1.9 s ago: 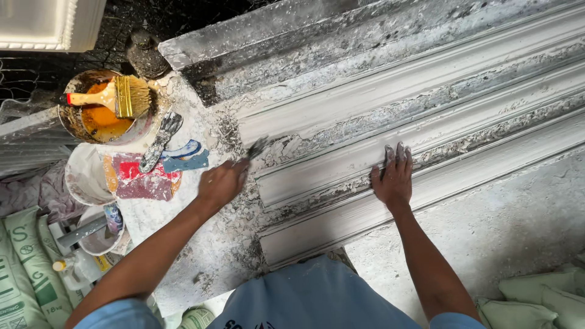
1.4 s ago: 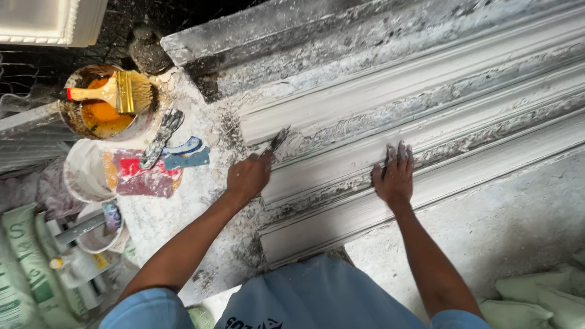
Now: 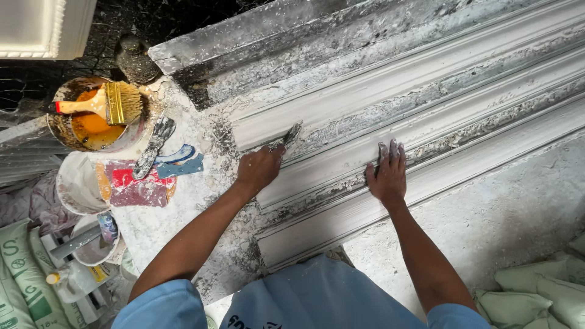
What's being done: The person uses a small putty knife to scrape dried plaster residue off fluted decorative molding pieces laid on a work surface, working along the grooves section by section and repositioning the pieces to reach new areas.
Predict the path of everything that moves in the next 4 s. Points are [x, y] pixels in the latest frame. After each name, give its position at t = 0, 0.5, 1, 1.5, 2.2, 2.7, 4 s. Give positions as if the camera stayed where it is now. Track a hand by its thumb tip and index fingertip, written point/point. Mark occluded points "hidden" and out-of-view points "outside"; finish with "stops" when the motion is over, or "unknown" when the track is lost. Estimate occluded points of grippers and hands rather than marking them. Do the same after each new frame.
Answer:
small plaster-covered putty knife: [287, 139] [273, 146] [291, 137] [279, 139] [291, 135] [292, 132] [294, 131]
left hand: [279, 157]/[283, 147] [262, 167]/[269, 156] [280, 159]/[283, 148] [274, 162]/[277, 150] [278, 158]/[282, 148] [284, 149]/[288, 139] [293, 144]/[295, 140]

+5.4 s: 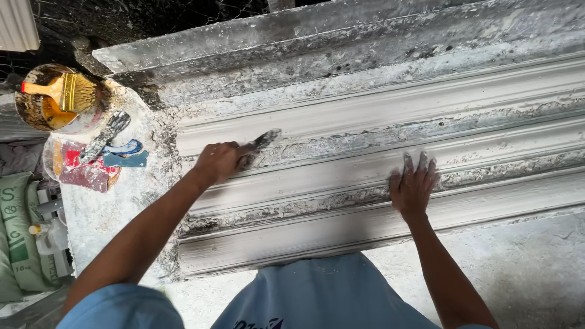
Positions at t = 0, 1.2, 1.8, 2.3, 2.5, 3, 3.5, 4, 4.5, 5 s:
small plaster-covered putty knife: [258, 144] [287, 140] [323, 132] [320, 133] [338, 130] [357, 127] [365, 126] [367, 126] [351, 128] [379, 124]
left hand: [244, 159]/[255, 151] [286, 154]/[290, 147] [304, 148]/[310, 142] [307, 149]/[312, 142] [320, 147]/[324, 140] [342, 142]/[345, 139] [351, 143]/[354, 138] [355, 143]/[358, 135] [343, 144]/[352, 132] [360, 145]/[365, 133]
right hand: [396, 172]/[406, 155] [397, 175]/[412, 159] [397, 173]/[412, 157] [395, 174]/[412, 157] [396, 175]/[411, 158] [396, 176]/[411, 157] [394, 175]/[409, 157] [389, 181]/[403, 162] [485, 165]/[503, 145] [481, 167]/[504, 147]

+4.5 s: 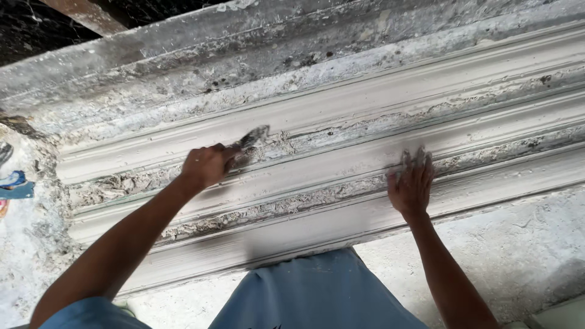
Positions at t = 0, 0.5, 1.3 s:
small plaster-covered putty knife: [248, 141] [277, 135] [309, 129]
left hand: [239, 158]/[250, 145] [257, 157]/[265, 144] [290, 153]/[297, 144]

